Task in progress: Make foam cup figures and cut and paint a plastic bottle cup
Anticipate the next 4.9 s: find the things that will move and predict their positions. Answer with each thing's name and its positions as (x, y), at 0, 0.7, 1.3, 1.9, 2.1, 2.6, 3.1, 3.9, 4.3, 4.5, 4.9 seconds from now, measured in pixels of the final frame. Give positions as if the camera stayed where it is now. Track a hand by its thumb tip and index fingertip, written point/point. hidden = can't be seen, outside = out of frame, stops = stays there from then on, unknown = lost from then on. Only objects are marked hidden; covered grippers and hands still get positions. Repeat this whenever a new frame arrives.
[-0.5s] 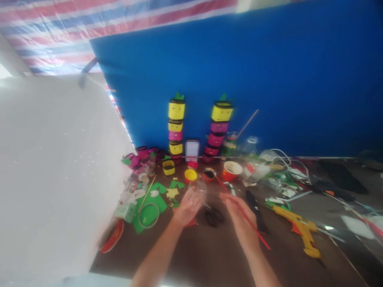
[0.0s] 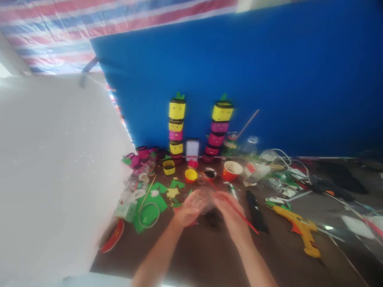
clear plastic bottle cup: (203, 199) (204, 201) (195, 201) (192, 198) (190, 195) (188, 192) (191, 208) (198, 209) (197, 208) (198, 207) (192, 193)
long red paintbrush: (232, 206) (254, 218) (264, 221) (261, 212) (256, 208) (260, 217) (283, 245) (279, 242) (277, 241) (276, 240) (272, 218)
left hand: (199, 212)/(199, 190) (193, 202)/(195, 187) (185, 192)/(195, 190) (187, 195)/(194, 192) (184, 192)/(191, 188) (188, 196)/(186, 184) (197, 220)/(196, 198) (202, 221)/(199, 198) (202, 220)/(199, 200) (201, 217)/(197, 197) (191, 191)/(192, 183)
right hand: (215, 199)/(216, 192) (244, 206)/(240, 201) (252, 213)/(247, 208) (250, 202)/(246, 198) (247, 201)/(242, 197) (249, 208)/(244, 206) (270, 234)/(262, 228) (266, 234)/(259, 228) (265, 233)/(257, 226) (264, 232)/(257, 226) (256, 206)/(249, 201)

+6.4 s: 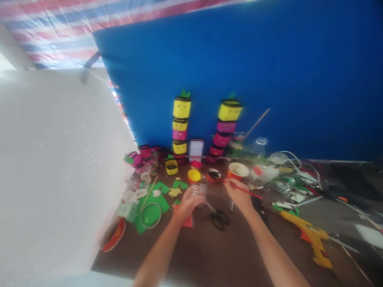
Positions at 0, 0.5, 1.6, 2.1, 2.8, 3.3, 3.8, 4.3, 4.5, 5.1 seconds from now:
long red paintbrush: (239, 188) (260, 205) (257, 215) (255, 215) (263, 218) (254, 216) (255, 217) (262, 219) (257, 217) (262, 218)
right hand: (226, 182)/(223, 182) (244, 193)/(240, 191) (239, 205)/(237, 204) (240, 205)/(238, 204) (248, 206)/(246, 204) (237, 204)/(235, 204) (238, 203)/(237, 204) (246, 205)/(245, 207) (241, 205)/(240, 206) (244, 205)/(244, 206)

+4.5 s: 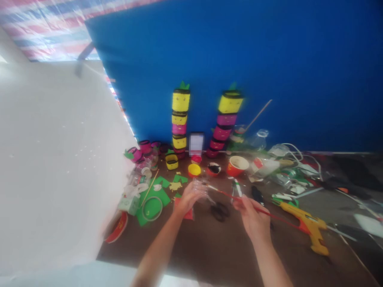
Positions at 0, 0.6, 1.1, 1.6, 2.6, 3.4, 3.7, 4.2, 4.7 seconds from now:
long red paintbrush: (257, 208) (262, 210) (253, 207) (263, 210) (257, 208) (253, 212) (254, 212) (261, 215) (258, 213)
right hand: (241, 197)/(241, 198) (245, 197)/(244, 198) (238, 195)/(238, 197) (246, 197)/(245, 198) (241, 196)/(241, 197) (234, 202)/(235, 200) (236, 202)/(235, 201) (244, 203)/(243, 202) (241, 202)/(241, 202)

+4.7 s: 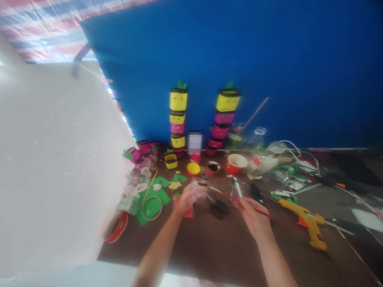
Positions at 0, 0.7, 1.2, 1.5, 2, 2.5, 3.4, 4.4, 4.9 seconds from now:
long red paintbrush: (256, 210) (241, 177) (248, 179) (257, 195) (249, 200) (259, 205) (257, 209) (261, 211) (258, 210)
left hand: (196, 191)/(200, 185) (198, 191)/(200, 184) (199, 190)/(200, 183) (201, 191)/(200, 182) (201, 191)/(201, 184) (201, 192)/(201, 183) (204, 196)/(200, 182) (204, 195)/(203, 183) (199, 194)/(202, 187)
right hand: (240, 199)/(239, 199) (227, 172)/(227, 173) (231, 173)/(231, 173) (238, 185)/(238, 185) (233, 193)/(234, 191) (241, 195)/(241, 194) (234, 198)/(234, 197) (241, 200)/(241, 198) (240, 200)/(239, 200)

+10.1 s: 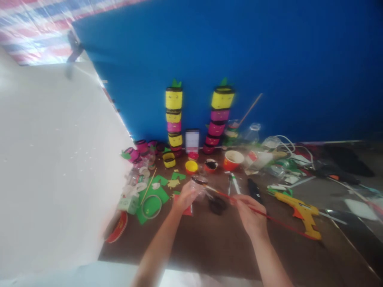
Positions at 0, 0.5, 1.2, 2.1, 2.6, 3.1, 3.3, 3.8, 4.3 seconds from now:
long red paintbrush: (253, 209) (253, 209) (263, 211) (248, 211) (249, 212) (254, 214) (257, 215) (265, 218) (251, 213)
right hand: (236, 200)/(235, 198) (235, 199)/(234, 197) (245, 199)/(242, 197) (227, 198)/(224, 197) (228, 198)/(225, 198) (232, 200)/(229, 199) (235, 201)/(232, 199) (241, 200)/(239, 198) (229, 197)/(226, 197)

